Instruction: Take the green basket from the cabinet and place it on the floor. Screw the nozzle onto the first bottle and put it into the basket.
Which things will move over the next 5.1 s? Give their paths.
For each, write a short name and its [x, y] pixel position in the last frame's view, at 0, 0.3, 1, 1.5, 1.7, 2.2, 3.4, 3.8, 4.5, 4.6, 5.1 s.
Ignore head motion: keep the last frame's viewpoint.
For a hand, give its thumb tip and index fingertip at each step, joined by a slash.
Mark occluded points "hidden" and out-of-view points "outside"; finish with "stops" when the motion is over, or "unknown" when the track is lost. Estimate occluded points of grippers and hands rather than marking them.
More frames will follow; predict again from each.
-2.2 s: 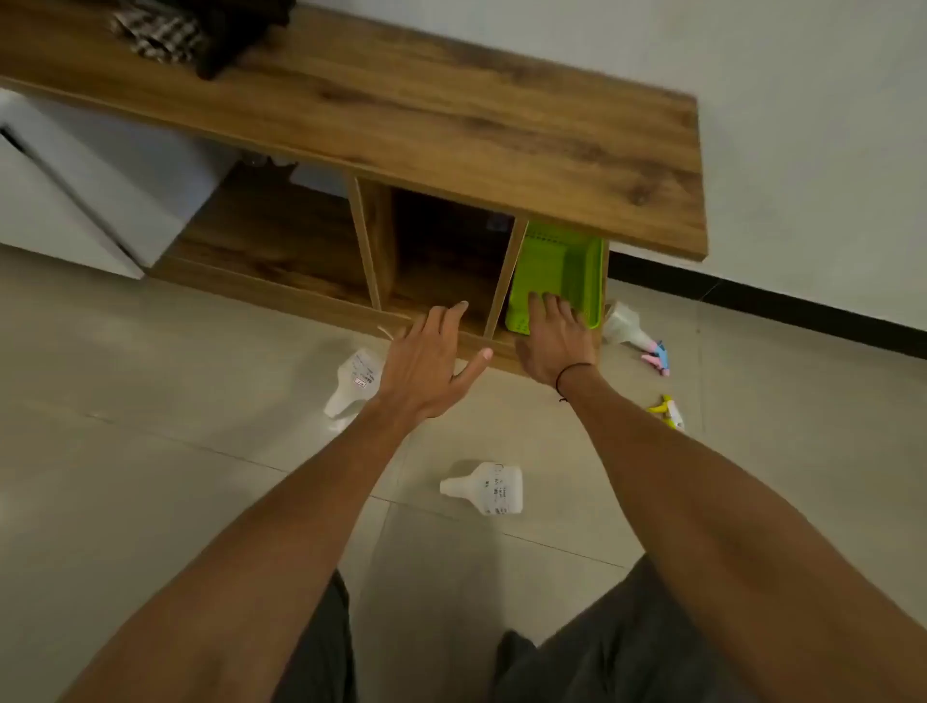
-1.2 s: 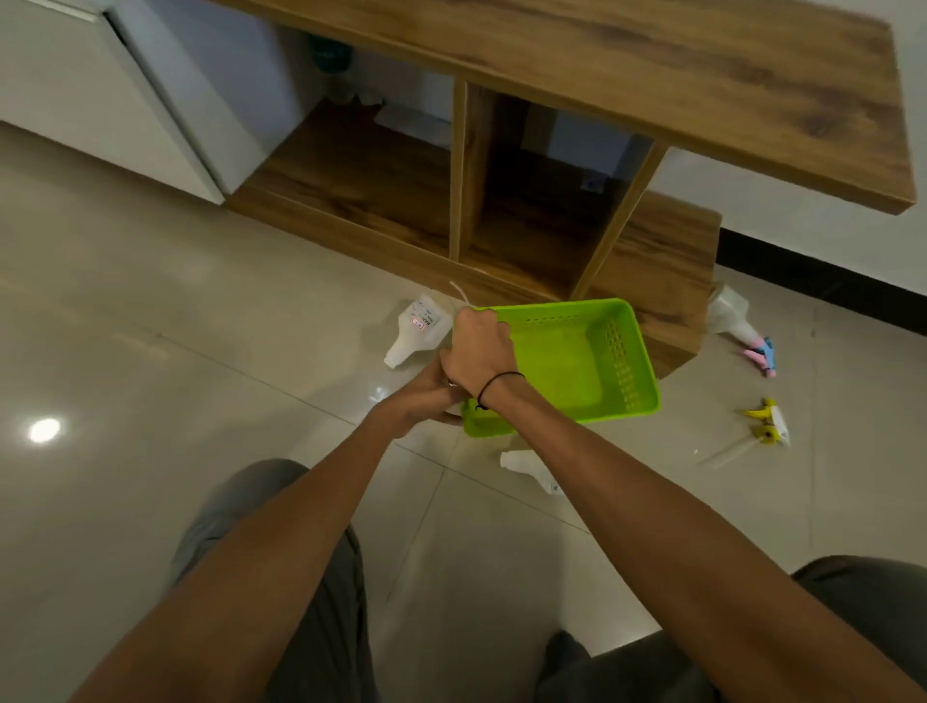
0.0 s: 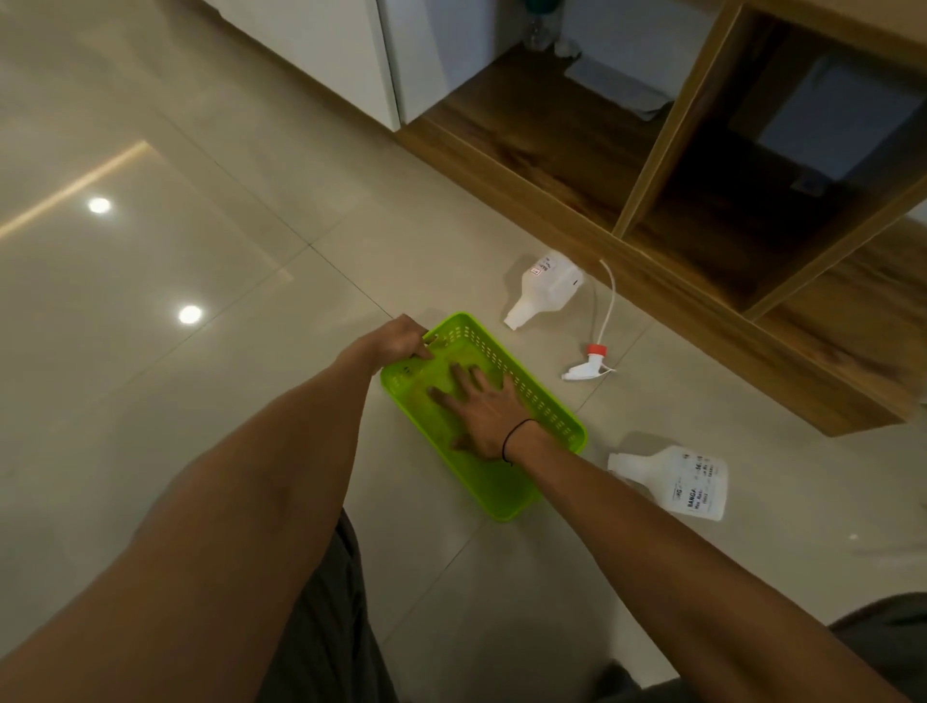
white plastic bottle: [546, 287] [546, 287] [546, 287] [541, 312] [518, 277] [490, 280] [481, 276] [463, 286] [475, 288] [472, 290] [460, 288]
white spray nozzle with red collar: [589, 364] [589, 364] [589, 364] [589, 364] [589, 364] [589, 364] [565, 257] [607, 178] [608, 170] [605, 171] [625, 166]
left hand: [421, 363]/[425, 363] [419, 372]/[424, 365] [468, 313]/[456, 309] [481, 313]/[467, 303] [500, 320]/[483, 288] [509, 310]/[479, 270] [485, 320]/[470, 266] [451, 329]/[458, 272] [459, 331]/[474, 274] [457, 334]/[472, 275] [446, 330]/[457, 275]
right hand: [452, 443]/[434, 384] [456, 454]/[430, 392] [534, 328]/[510, 297] [548, 342]/[542, 300] [494, 306]/[530, 274] [529, 289]/[529, 291] [572, 273]/[577, 262] [598, 213]/[601, 205] [602, 197]/[599, 196] [599, 195]/[597, 194] [618, 189]/[620, 183]

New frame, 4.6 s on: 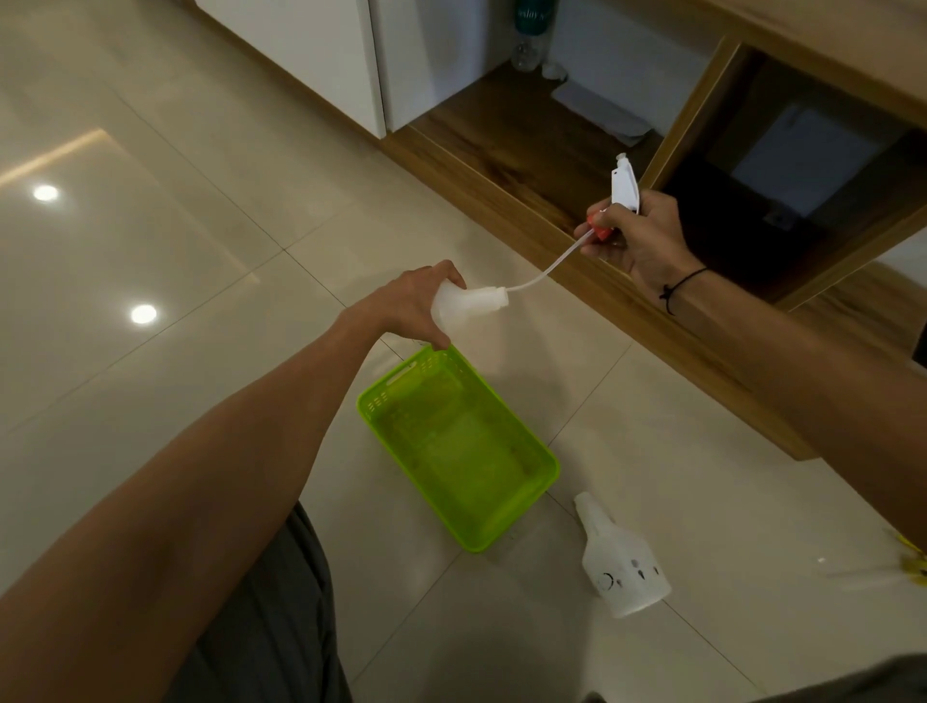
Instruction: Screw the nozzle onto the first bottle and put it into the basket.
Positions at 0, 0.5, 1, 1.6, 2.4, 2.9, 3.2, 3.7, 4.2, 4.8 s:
white plastic bottle: [461, 306] [447, 303] [458, 303] [468, 304] [477, 306] [484, 278] [478, 290] [467, 346] [439, 381] [435, 390]
white spray nozzle with red collar: [621, 194] [640, 190] [615, 199] [546, 260] [556, 281] [590, 251] [586, 265] [537, 294] [443, 347] [425, 345]
left hand: [443, 350]/[460, 290] [432, 346]/[444, 289] [440, 346]/[456, 289] [453, 344]/[467, 288] [469, 352]/[478, 285] [470, 236]/[465, 257] [469, 303]/[462, 276] [458, 392]/[463, 322] [416, 404]/[424, 342] [385, 381]/[410, 340]
right hand: [594, 217]/[592, 215] [614, 211]/[614, 206] [588, 225]/[586, 222] [527, 290]/[532, 270] [518, 291]/[528, 305] [541, 258]/[559, 267] [536, 267]/[553, 289] [496, 310]/[519, 333] [431, 367]/[465, 353] [420, 378]/[442, 331]

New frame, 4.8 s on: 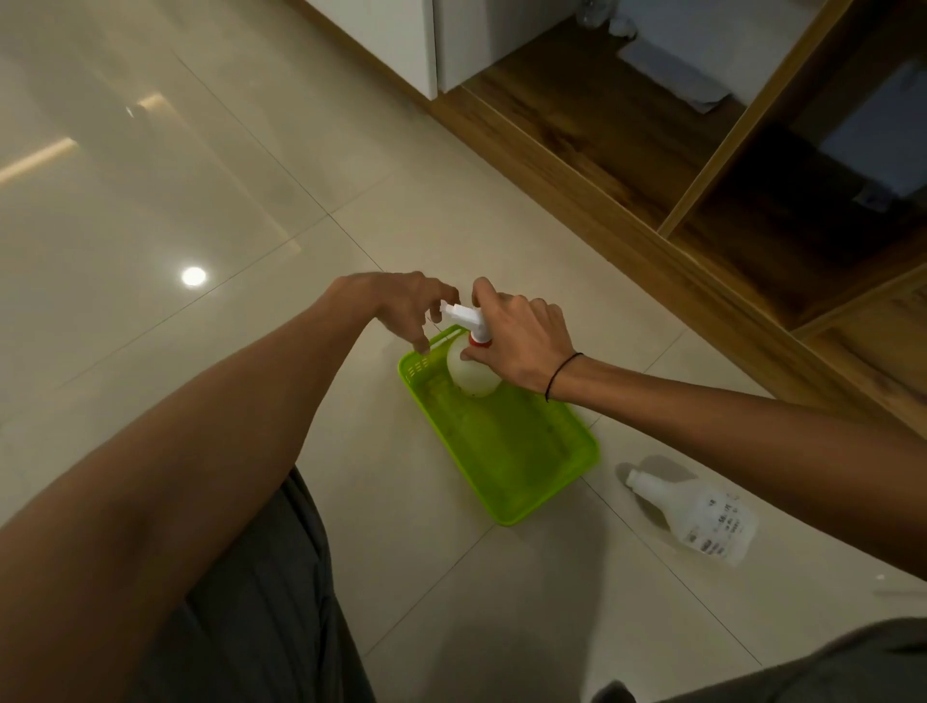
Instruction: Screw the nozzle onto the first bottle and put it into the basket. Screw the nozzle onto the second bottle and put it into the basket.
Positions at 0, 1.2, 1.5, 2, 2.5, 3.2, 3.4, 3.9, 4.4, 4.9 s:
white plastic bottle: [700, 516] [700, 516] outside outside outside outside outside outside outside outside
yellow and white spray nozzle: outside outside outside outside outside outside outside outside outside [841, 423]
left hand: [424, 353]/[451, 312] [684, 366]/[688, 370] [709, 398]/[708, 399] [889, 501]/[806, 467] [902, 558]/[859, 507] [837, 586]/[806, 525] [821, 584]/[804, 521] [806, 589]/[805, 524] [808, 573]/[797, 501] [804, 553]/[804, 477]
right hand: [460, 352]/[486, 304] [679, 526]/[673, 445] [701, 540]/[706, 477] [804, 482]/[867, 478] outside/[919, 544] outside outside outside outside [870, 518]/[883, 493]

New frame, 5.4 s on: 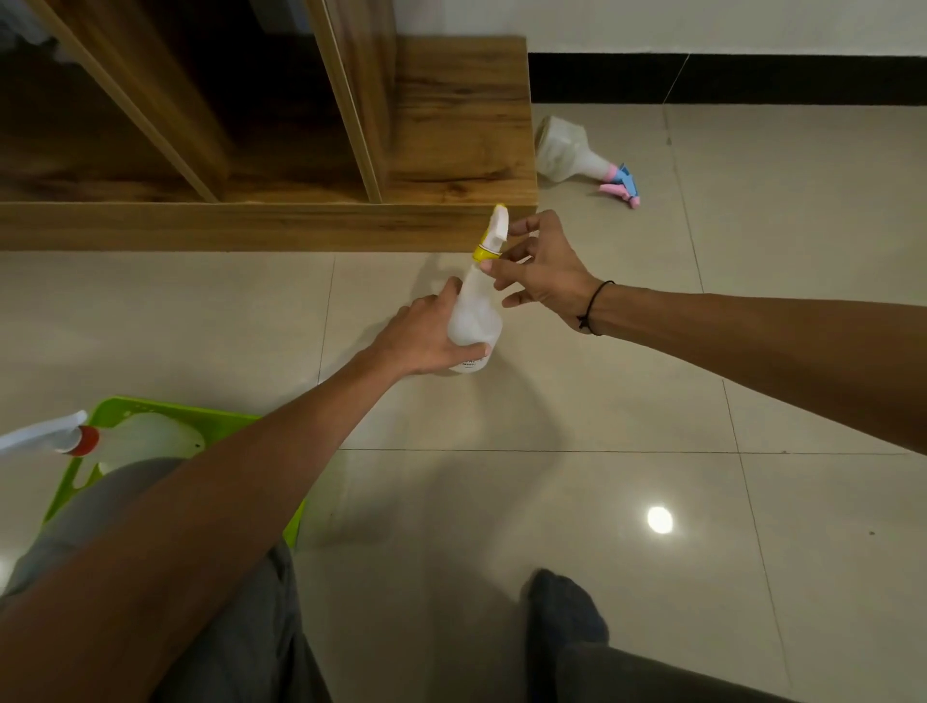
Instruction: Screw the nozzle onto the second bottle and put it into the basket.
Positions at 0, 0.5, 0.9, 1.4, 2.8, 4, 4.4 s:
white plastic bottle: [475, 322] [463, 329] [453, 333] [444, 332] [431, 264] [405, 291] [402, 283]
yellow and white spray nozzle: [494, 235] [476, 237] [481, 250] [498, 258] [532, 217] [503, 246] [492, 234]
left hand: [489, 351]/[460, 294] [476, 357]/[454, 303] [463, 366]/[458, 304] [450, 361]/[452, 301] [406, 217]/[392, 230] [397, 333]/[411, 290] [391, 338]/[405, 276]
right hand: [481, 269]/[512, 236] [482, 284]/[488, 262] [489, 298]/[484, 268] [484, 303]/[493, 276] [488, 250]/[492, 231] [471, 280]/[481, 254] [457, 269]/[468, 245]

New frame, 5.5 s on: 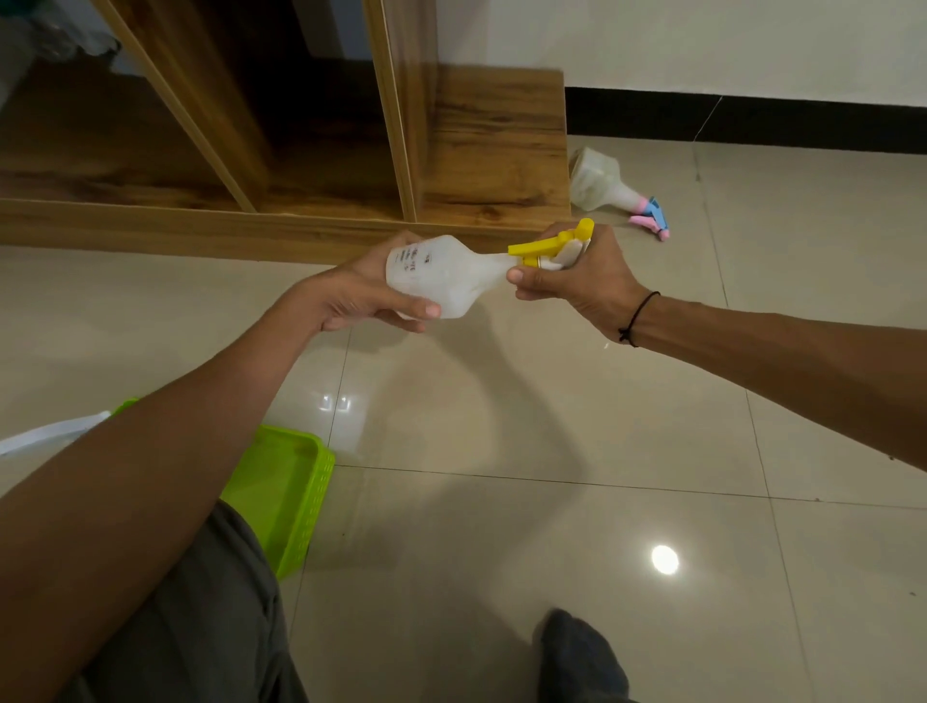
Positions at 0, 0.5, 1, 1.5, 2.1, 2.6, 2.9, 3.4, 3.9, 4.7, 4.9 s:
white plastic bottle: [439, 275] [445, 259] [455, 282] [446, 260] [435, 274] [423, 279] [411, 306] [329, 293] [263, 379] [265, 462] [270, 463]
yellow and white spray nozzle: [558, 246] [564, 232] [561, 236] [568, 212] [545, 220] [521, 221] [477, 242] [358, 219] [205, 300] [158, 453] [162, 465]
left hand: [439, 323]/[437, 264] [394, 207]/[449, 249] [451, 334]/[440, 260] [425, 247]/[440, 263] [430, 253]/[437, 241] [408, 316]/[413, 253] [387, 365]/[391, 292] [329, 361]/[270, 284] [239, 435]/[202, 347] [149, 487]/[186, 404] [148, 461]/[182, 396]
right hand: [515, 277]/[530, 263] [513, 250]/[519, 247] [514, 267]/[518, 255] [512, 238]/[515, 232] [492, 245]/[499, 245] [470, 247]/[475, 246] [429, 267]/[437, 269] [305, 246]/[347, 247] [161, 344]/[235, 344] [169, 487]/[194, 433] [174, 498]/[200, 443]

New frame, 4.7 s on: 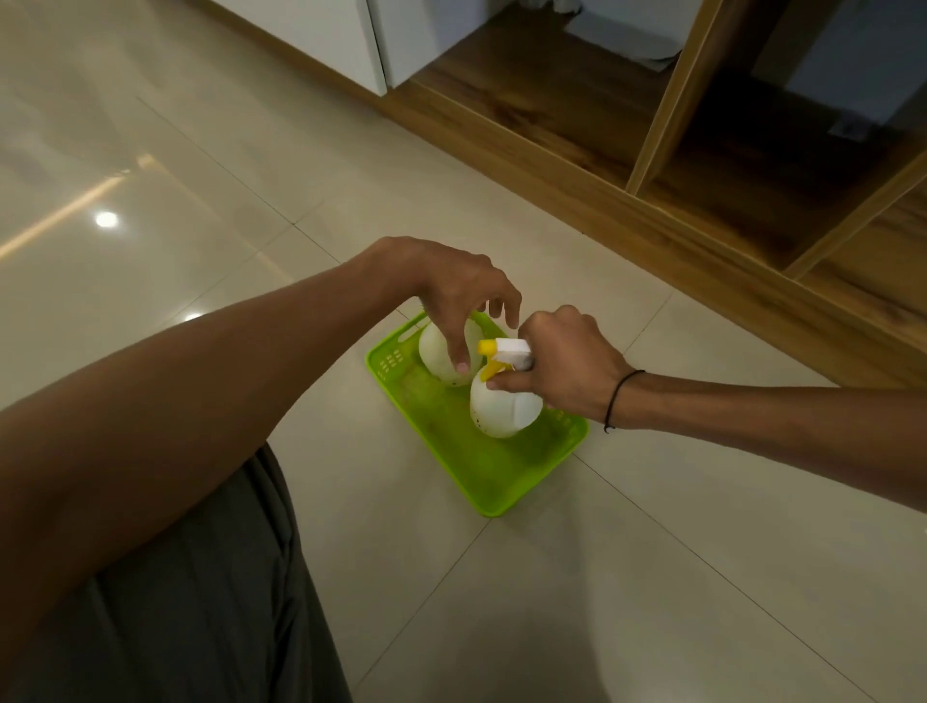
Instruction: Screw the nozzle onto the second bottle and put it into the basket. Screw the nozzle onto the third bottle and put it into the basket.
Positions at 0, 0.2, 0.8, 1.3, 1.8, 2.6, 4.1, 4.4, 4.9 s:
spray bottle with pink and blue nozzle: outside outside outside outside outside outside [907, 464] [789, 417] [665, 343]
left hand: [470, 373]/[514, 324] [477, 351]/[513, 315] [553, 327]/[576, 311] [720, 341]/[729, 349] [892, 377]/[904, 368] outside [826, 468]/[918, 385] [735, 442]/[796, 379] [620, 387]/[671, 302]
right hand: [484, 383]/[534, 355] [477, 392]/[527, 364] [531, 403]/[555, 341] [705, 376]/[732, 347] [894, 397]/outside outside outside [818, 452]/[872, 447] [682, 375]/[714, 361]

